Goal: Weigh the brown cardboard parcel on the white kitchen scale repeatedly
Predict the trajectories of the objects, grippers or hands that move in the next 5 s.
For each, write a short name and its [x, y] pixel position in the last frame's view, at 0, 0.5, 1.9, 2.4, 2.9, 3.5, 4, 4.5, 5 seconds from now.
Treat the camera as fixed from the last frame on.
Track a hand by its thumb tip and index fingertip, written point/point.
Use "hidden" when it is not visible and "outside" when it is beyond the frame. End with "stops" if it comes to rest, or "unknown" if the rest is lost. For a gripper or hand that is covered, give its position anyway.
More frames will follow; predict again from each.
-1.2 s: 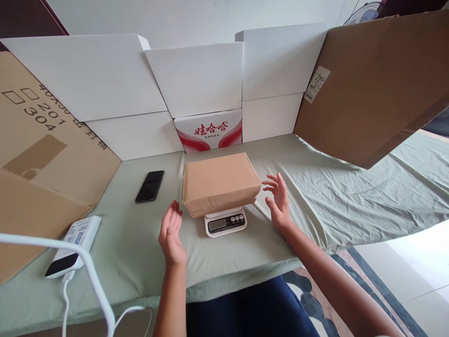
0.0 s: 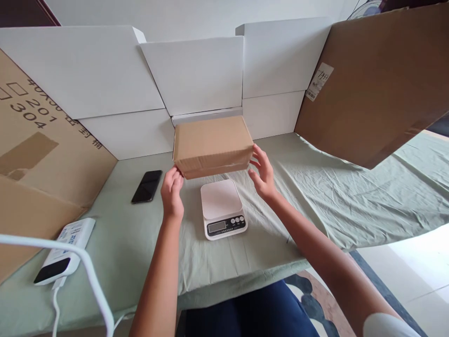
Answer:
brown cardboard parcel: [213, 146] [214, 161] [215, 162] [214, 162] [215, 159] [221, 175] [223, 183] stops
left hand: [179, 179]/[179, 168] [189, 179]/[189, 175] [169, 178]/[173, 171] [182, 176]/[188, 172] [189, 177]/[188, 171] [189, 199]/[184, 191] [191, 213]/[188, 207] [192, 215]/[187, 207] [189, 213]/[186, 202]
right hand: [251, 172]/[252, 148] [240, 171]/[240, 158] [254, 166]/[252, 157] [243, 172]/[242, 158] [245, 171]/[244, 156] [261, 198]/[260, 176] [265, 208]/[264, 184] stops

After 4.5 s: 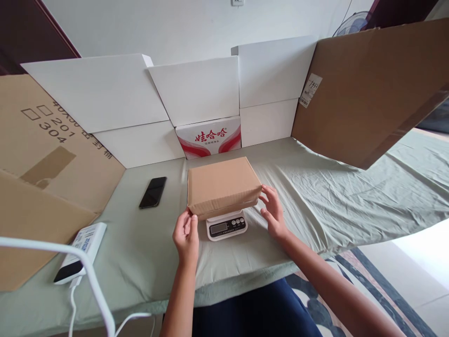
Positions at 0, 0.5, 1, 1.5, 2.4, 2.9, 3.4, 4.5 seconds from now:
brown cardboard parcel: [223, 186] [223, 187] [220, 175] [213, 165] [214, 168] [214, 167] [216, 173] [219, 187]
left hand: [194, 216]/[190, 209] [192, 214]/[189, 205] [190, 203]/[188, 195] [195, 181]/[193, 179] [194, 182]/[193, 177] [197, 181]/[196, 179] [191, 201]/[193, 199] [167, 221]/[161, 210]
right hand: [262, 208]/[262, 187] [262, 206]/[263, 186] [255, 195]/[260, 169] [236, 175]/[241, 160] [239, 176]/[241, 160] [236, 177]/[240, 159] [246, 195]/[252, 171] [272, 192]/[280, 173]

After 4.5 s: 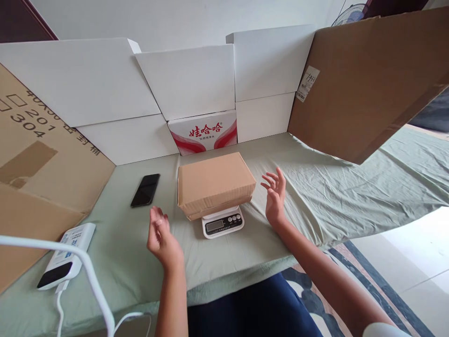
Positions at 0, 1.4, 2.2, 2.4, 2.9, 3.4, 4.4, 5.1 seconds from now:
brown cardboard parcel: [215, 183] [205, 154] [209, 164] [210, 164] [210, 163] [210, 165] [215, 183] [215, 183]
left hand: [160, 220]/[153, 208] [182, 177]/[179, 171] [177, 180]/[172, 175] [188, 180]/[184, 173] [195, 181]/[187, 173] [191, 192]/[183, 183] [193, 214]/[184, 202] [192, 213]/[184, 202]
right hand: [269, 188]/[277, 168] [234, 167]/[239, 147] [239, 168]/[241, 156] [233, 172]/[234, 159] [230, 174]/[233, 161] [236, 181]/[240, 167] [245, 198]/[248, 181] [245, 198]/[247, 177]

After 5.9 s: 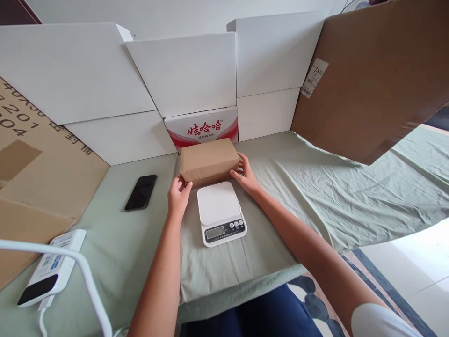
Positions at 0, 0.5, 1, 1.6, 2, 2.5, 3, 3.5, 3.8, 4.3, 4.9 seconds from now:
brown cardboard parcel: [209, 162] [210, 163] [210, 163] [212, 172] [218, 187] [216, 187] [216, 189] [217, 179] [208, 158] [210, 164] [210, 164]
left hand: [191, 182]/[183, 173] [175, 179]/[167, 174] [192, 181]/[186, 173] [187, 202]/[180, 194] [191, 219]/[184, 209] [184, 220]/[177, 207] [175, 219]/[173, 207] [190, 208]/[182, 198] [191, 178]/[182, 171] [171, 181]/[163, 175] [176, 180]/[169, 173]
right hand: [232, 171]/[238, 152] [243, 165]/[245, 156] [230, 172]/[234, 153] [241, 188]/[248, 165] [248, 203]/[255, 179] [251, 202]/[259, 177] [259, 194]/[258, 177] [248, 193]/[256, 165] [233, 165]/[239, 146] [246, 159]/[256, 147] [241, 163]/[244, 151]

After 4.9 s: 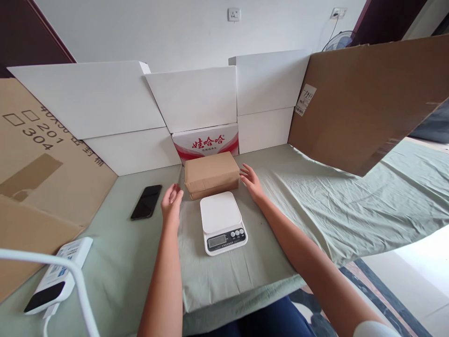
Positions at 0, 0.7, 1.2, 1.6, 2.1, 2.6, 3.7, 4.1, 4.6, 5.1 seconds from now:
brown cardboard parcel: [212, 175] [211, 173] [215, 179] [216, 192] [216, 193] [216, 193] [214, 170] [214, 175] [214, 174] [217, 188]
left hand: [180, 191]/[174, 184] [195, 190]/[188, 183] [193, 206]/[186, 197] [193, 220]/[186, 210] [171, 221]/[160, 209] [173, 220]/[164, 208] [194, 186]/[192, 180] [189, 188]/[186, 182] [196, 191]/[193, 184] [190, 219]/[187, 212]
right hand: [241, 175]/[243, 164] [231, 181]/[237, 162] [240, 193]/[247, 171] [242, 205]/[249, 181] [267, 188]/[273, 175] [265, 188]/[266, 177] [236, 175]/[239, 159] [239, 173]/[242, 162] [233, 181]/[237, 164] [246, 205]/[252, 180]

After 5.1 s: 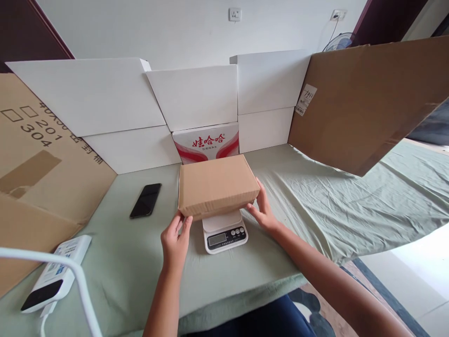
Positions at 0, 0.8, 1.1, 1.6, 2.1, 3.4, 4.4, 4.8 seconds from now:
brown cardboard parcel: [217, 186] [218, 195] [218, 196] [218, 196] [218, 195] [214, 173] stops
left hand: [191, 217]/[187, 210] [186, 226]/[180, 214] [178, 226]/[171, 214] [183, 225]/[177, 214] [186, 225]/[182, 215] [196, 191]/[192, 185] stops
right hand: [247, 204]/[253, 178] [254, 205]/[258, 182] [261, 198]/[264, 179] [261, 197]/[259, 184] [256, 202]/[252, 186] [234, 179]/[238, 163] [238, 181]/[236, 165] [237, 183]/[236, 165]

